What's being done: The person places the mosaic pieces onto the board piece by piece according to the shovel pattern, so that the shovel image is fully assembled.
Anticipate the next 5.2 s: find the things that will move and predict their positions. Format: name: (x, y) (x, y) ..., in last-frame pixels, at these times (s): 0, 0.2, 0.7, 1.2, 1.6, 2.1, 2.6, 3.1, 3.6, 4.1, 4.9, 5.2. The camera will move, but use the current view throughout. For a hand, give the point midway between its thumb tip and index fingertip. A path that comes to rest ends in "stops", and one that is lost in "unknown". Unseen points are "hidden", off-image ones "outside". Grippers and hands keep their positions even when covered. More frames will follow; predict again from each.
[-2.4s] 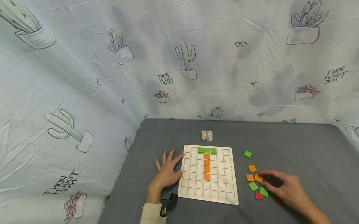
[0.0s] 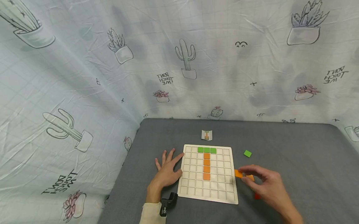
orange square tile: (238, 174) (233, 174) (222, 175) (219, 174) (215, 176) stops
right hand: (240, 176) (235, 176) (224, 176) (219, 176) (216, 177) (215, 179) (213, 180) (213, 179) (221, 175) (250, 174) (264, 172) (257, 170)

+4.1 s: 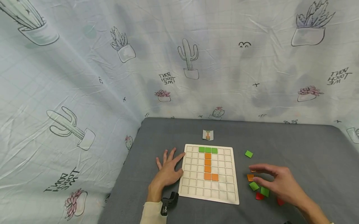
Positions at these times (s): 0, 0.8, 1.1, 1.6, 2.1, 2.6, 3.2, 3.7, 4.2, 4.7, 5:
orange square tile: (254, 171) (254, 171) (254, 171) (253, 169) (253, 169) (259, 168) (250, 168) (229, 165) (209, 170) (202, 174) (201, 175)
right hand: (251, 176) (265, 173) (259, 172) (254, 170) (254, 170) (260, 169) (252, 170) (231, 166) (211, 171) (202, 175) (200, 176)

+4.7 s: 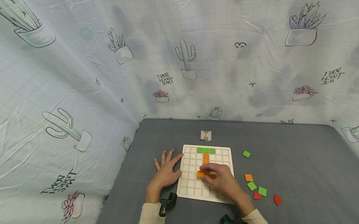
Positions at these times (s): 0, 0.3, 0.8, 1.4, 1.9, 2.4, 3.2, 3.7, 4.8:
right hand: (200, 176) (198, 177) (197, 178) (198, 177) (216, 178) (246, 182) (268, 192) stops

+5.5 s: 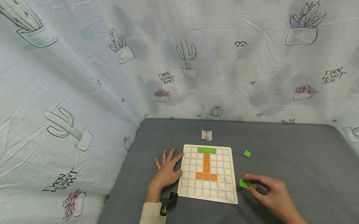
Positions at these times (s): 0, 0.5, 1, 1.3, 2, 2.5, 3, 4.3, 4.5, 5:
green square tile: (243, 184) (227, 185) (214, 189) (210, 191) (207, 192) stops
right hand: (245, 187) (228, 187) (214, 191) (210, 194) (206, 194) (210, 192) (242, 178) (255, 157) (254, 156) (249, 154)

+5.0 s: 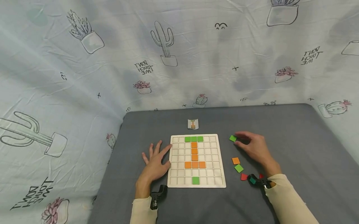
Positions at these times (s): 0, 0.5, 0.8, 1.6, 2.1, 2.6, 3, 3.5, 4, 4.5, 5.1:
green square tile: (233, 138) (233, 138) (233, 138) (238, 147) (229, 159) (214, 169) (206, 172) (203, 172) stops
right hand: (235, 139) (234, 139) (234, 138) (240, 149) (231, 162) (216, 171) (207, 174) (202, 174) (201, 174) (208, 174) (240, 171)

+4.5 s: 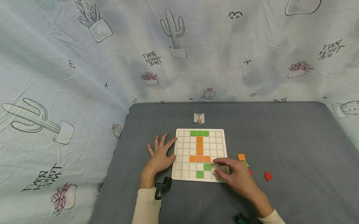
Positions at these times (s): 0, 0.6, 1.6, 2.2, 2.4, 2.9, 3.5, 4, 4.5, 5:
orange square tile: (242, 157) (242, 157) (242, 157) (242, 157) (241, 157) (241, 156) (243, 155) (231, 162) (214, 164) (204, 166)
right hand: (214, 169) (247, 167) (250, 161) (244, 158) (243, 158) (242, 158) (245, 158) (233, 164) (215, 166) (203, 167)

